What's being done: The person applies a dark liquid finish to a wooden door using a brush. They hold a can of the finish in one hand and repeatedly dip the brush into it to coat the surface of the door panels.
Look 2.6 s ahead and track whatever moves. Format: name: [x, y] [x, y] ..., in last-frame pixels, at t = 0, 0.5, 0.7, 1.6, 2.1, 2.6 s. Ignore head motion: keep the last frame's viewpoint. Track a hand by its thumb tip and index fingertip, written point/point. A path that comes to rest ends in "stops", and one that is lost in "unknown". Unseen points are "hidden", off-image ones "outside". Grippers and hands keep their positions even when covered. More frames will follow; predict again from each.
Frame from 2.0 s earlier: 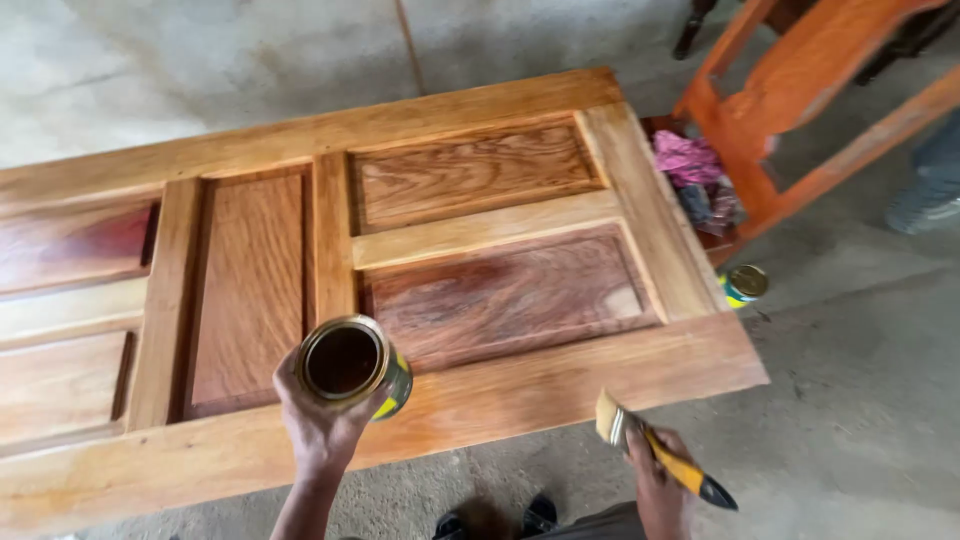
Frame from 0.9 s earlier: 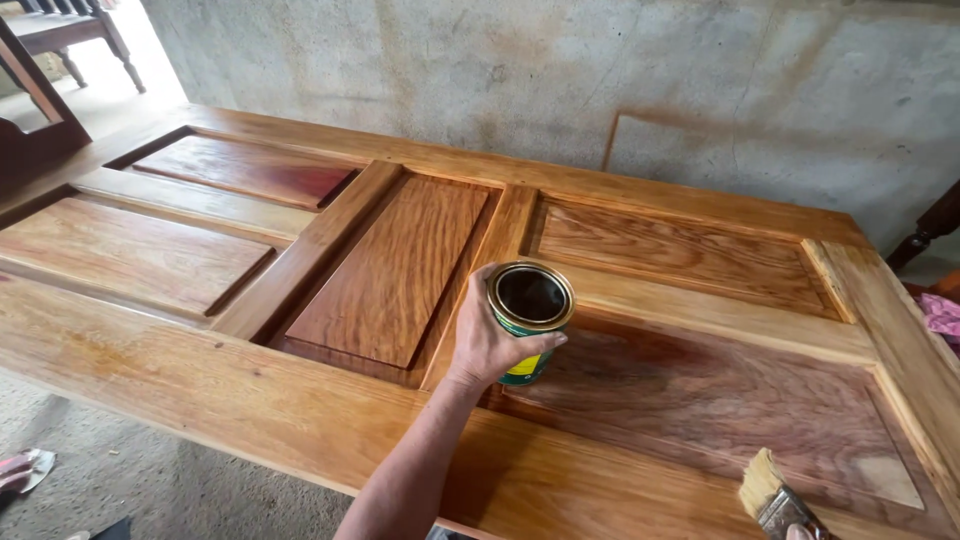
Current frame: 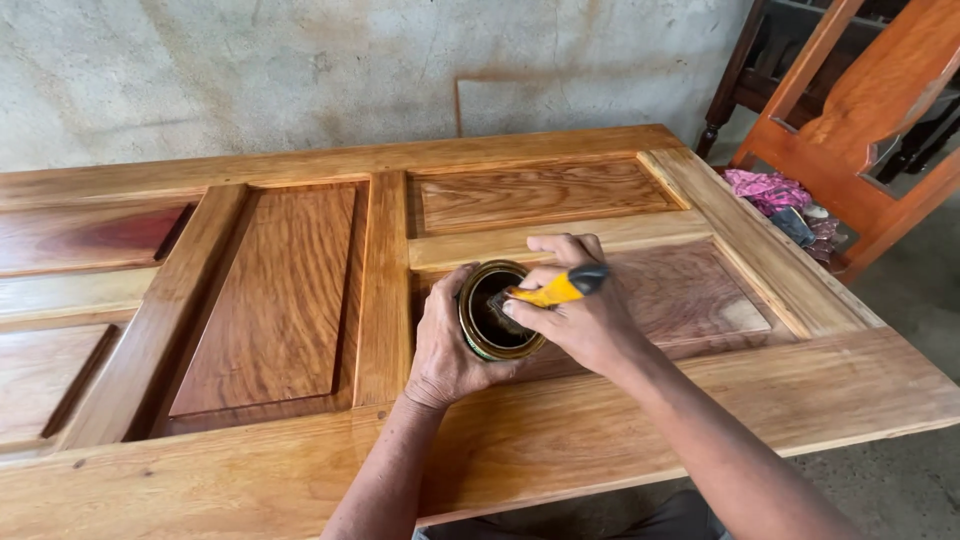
open green and yellow varnish can: [498, 314] [495, 314] [499, 313] [507, 312] [471, 315] [440, 313]
yellow-handled paintbrush: [543, 295] [513, 296] [522, 289] [564, 261] [632, 289] outside
left hand: [525, 355]/[467, 266] [527, 358]/[470, 270] [525, 355]/[471, 267] [537, 350]/[472, 268] [440, 288]/[458, 274] [464, 331]/[438, 289]
right hand: [512, 312]/[529, 296] [508, 319]/[509, 282] [504, 314]/[508, 290] [537, 279]/[563, 277] [609, 291]/[622, 298] [943, 345]/outside

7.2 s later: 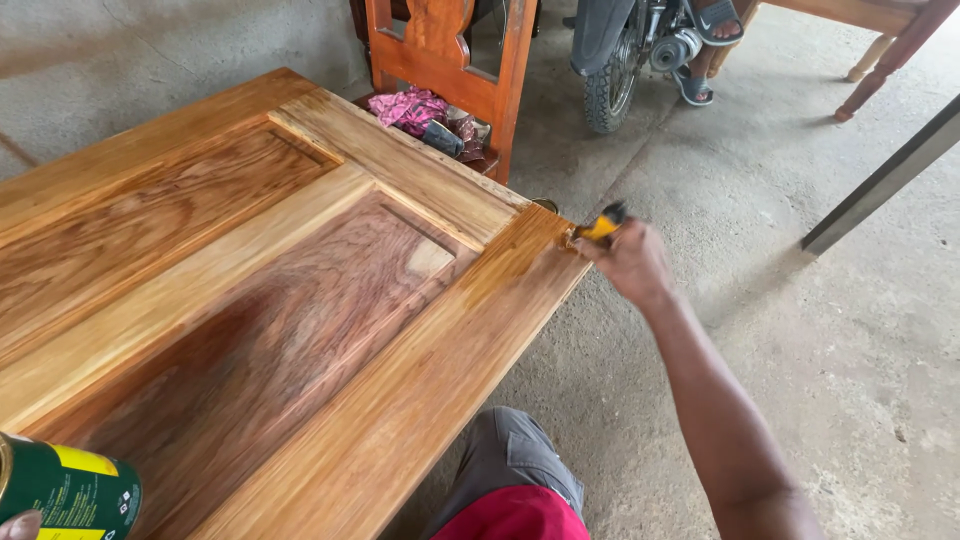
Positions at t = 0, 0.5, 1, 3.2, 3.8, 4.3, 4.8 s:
open green and yellow varnish can: hidden hidden hidden hidden hidden [42, 480] outside
yellow-handled paintbrush: [594, 231] [603, 232] [584, 251] [497, 312] [604, 233] [551, 282] [541, 287]
right hand: [585, 241]/[597, 233] [579, 238]/[583, 238] [568, 265]/[578, 263] [475, 329]/[479, 314] [585, 239]/[592, 229] [530, 288]/[536, 277] [508, 300]/[513, 300]

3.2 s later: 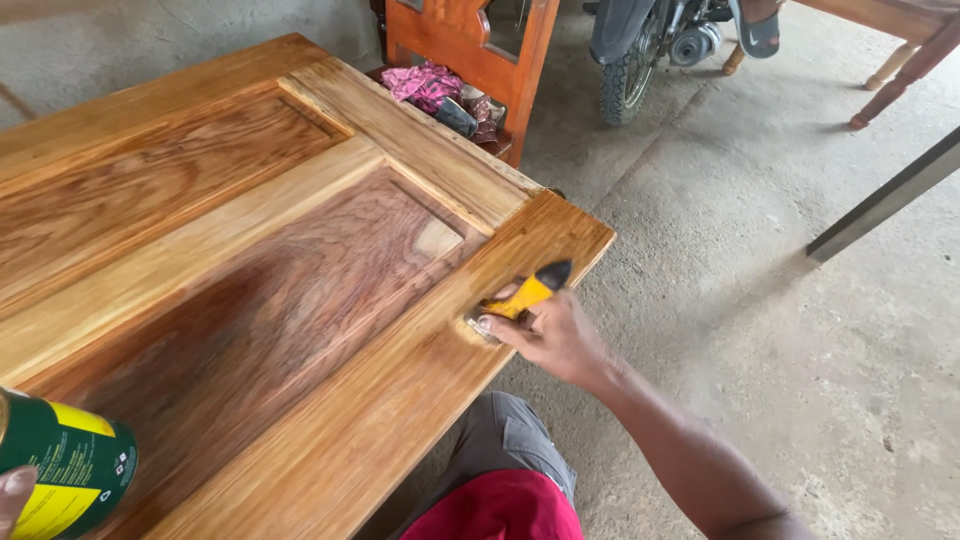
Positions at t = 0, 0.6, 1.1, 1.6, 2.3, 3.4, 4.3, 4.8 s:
open green and yellow varnish can: hidden hidden [40, 440] outside outside outside outside outside
yellow-handled paintbrush: [513, 303] [625, 230] [568, 276] [558, 280] [479, 327] [516, 212] [558, 181] [437, 278]
right hand: [490, 319]/[494, 303] [604, 234]/[612, 225] [547, 281]/[553, 270] [524, 292]/[528, 291] [451, 349]/[453, 345] [489, 229]/[497, 222] [528, 197]/[536, 198] [417, 293]/[423, 284]

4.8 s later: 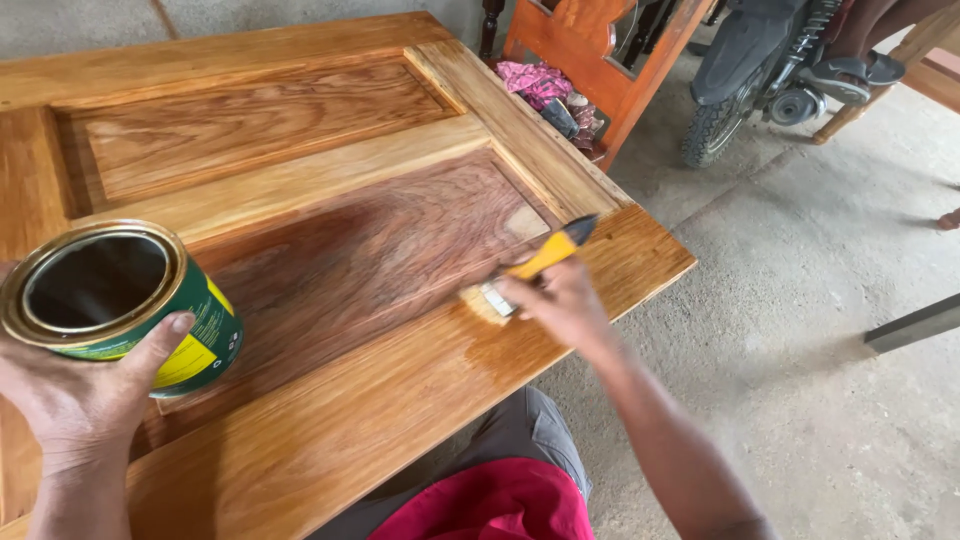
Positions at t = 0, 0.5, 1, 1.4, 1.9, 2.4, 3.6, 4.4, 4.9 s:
open green and yellow varnish can: [129, 310] [132, 304] [123, 304] [126, 301] [112, 303] outside outside outside outside
yellow-handled paintbrush: [528, 268] [583, 262] [451, 305] [489, 272] [360, 337] [362, 366] [417, 444] [389, 456] [538, 381]
left hand: [183, 324]/[94, 293] [189, 318]/[38, 281] [193, 304]/[21, 270] [203, 303]/[12, 260] [191, 301]/outside [78, 289]/outside outside outside outside
right hand: [508, 278]/[513, 272] [565, 266]/[586, 265] [421, 322]/[430, 313] [463, 292]/[484, 293] [326, 362]/[341, 354] [317, 386]/[344, 381] [366, 464]/[393, 463] [355, 473]/[387, 469] [494, 383]/[508, 390]

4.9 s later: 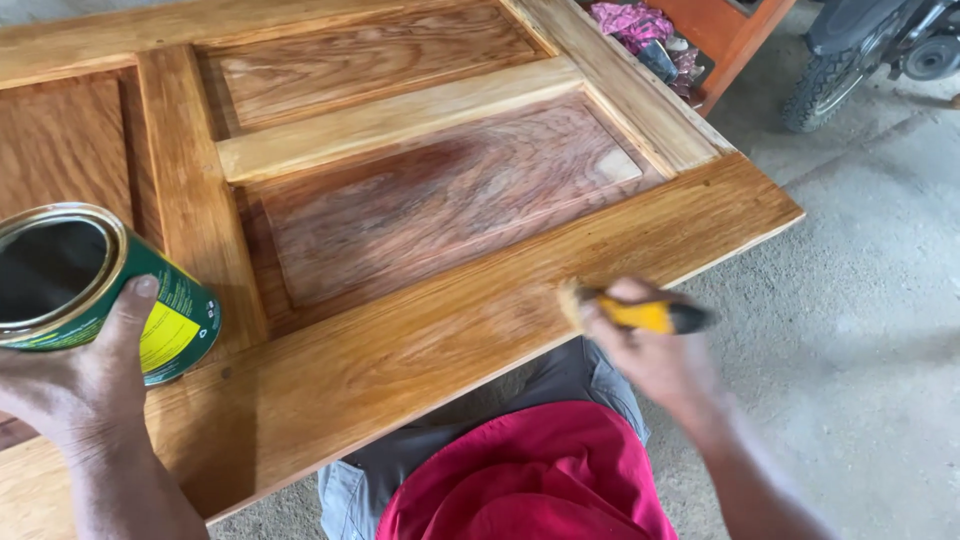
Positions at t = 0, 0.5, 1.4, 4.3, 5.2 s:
open green and yellow varnish can: [93, 297] [107, 301] [76, 302] [163, 292] [154, 280]
yellow-handled paintbrush: [630, 312] [627, 312] [607, 269] [507, 316] [413, 275]
left hand: [143, 296]/[67, 287] [140, 305]/[98, 294] [129, 311]/outside unknown
right hand: [586, 310]/[599, 319] [586, 316]/[595, 323] [562, 287]/[570, 288] [476, 320]/[491, 319] [399, 310]/[392, 295]

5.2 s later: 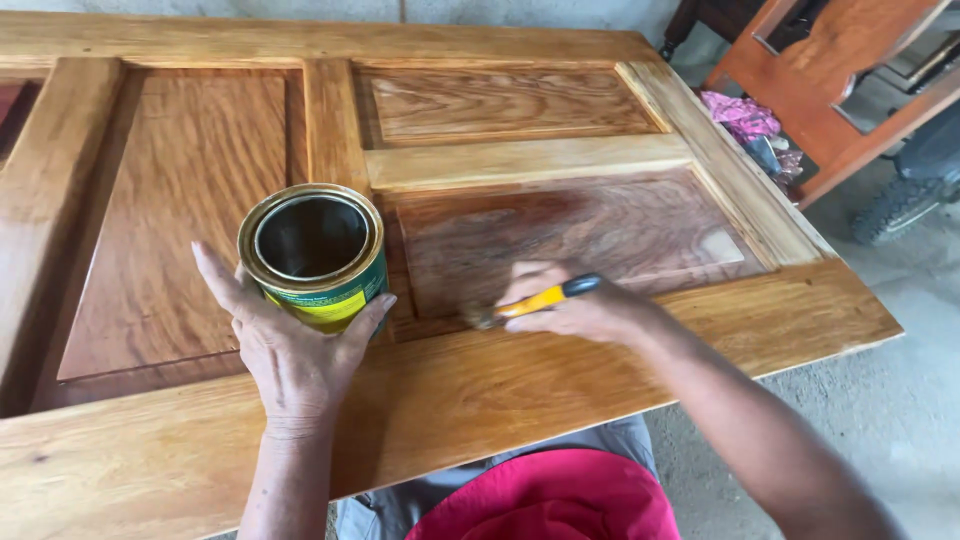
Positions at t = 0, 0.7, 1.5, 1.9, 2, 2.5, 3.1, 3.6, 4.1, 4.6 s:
open green and yellow varnish can: [317, 262] [321, 259] [304, 301] [302, 273] [301, 262] [298, 224] [260, 182] [257, 175] [256, 172] [271, 168]
yellow-handled paintbrush: [530, 303] [602, 268] [645, 275] [770, 252] [744, 257] [660, 246] [609, 246] [443, 255] [446, 239] [441, 248]
left hand: [385, 304]/[191, 251] [389, 294]/[211, 253] [324, 278]/[293, 231] unknown
right hand: [512, 333]/[506, 317] [580, 297]/[581, 283] [643, 293]/[632, 279] [745, 271]/[746, 264] [725, 272]/[728, 263] [647, 273]/[649, 270] [600, 281]/[594, 275] [425, 286]/[426, 281] [425, 260]/[429, 263] [434, 277]/[439, 275]

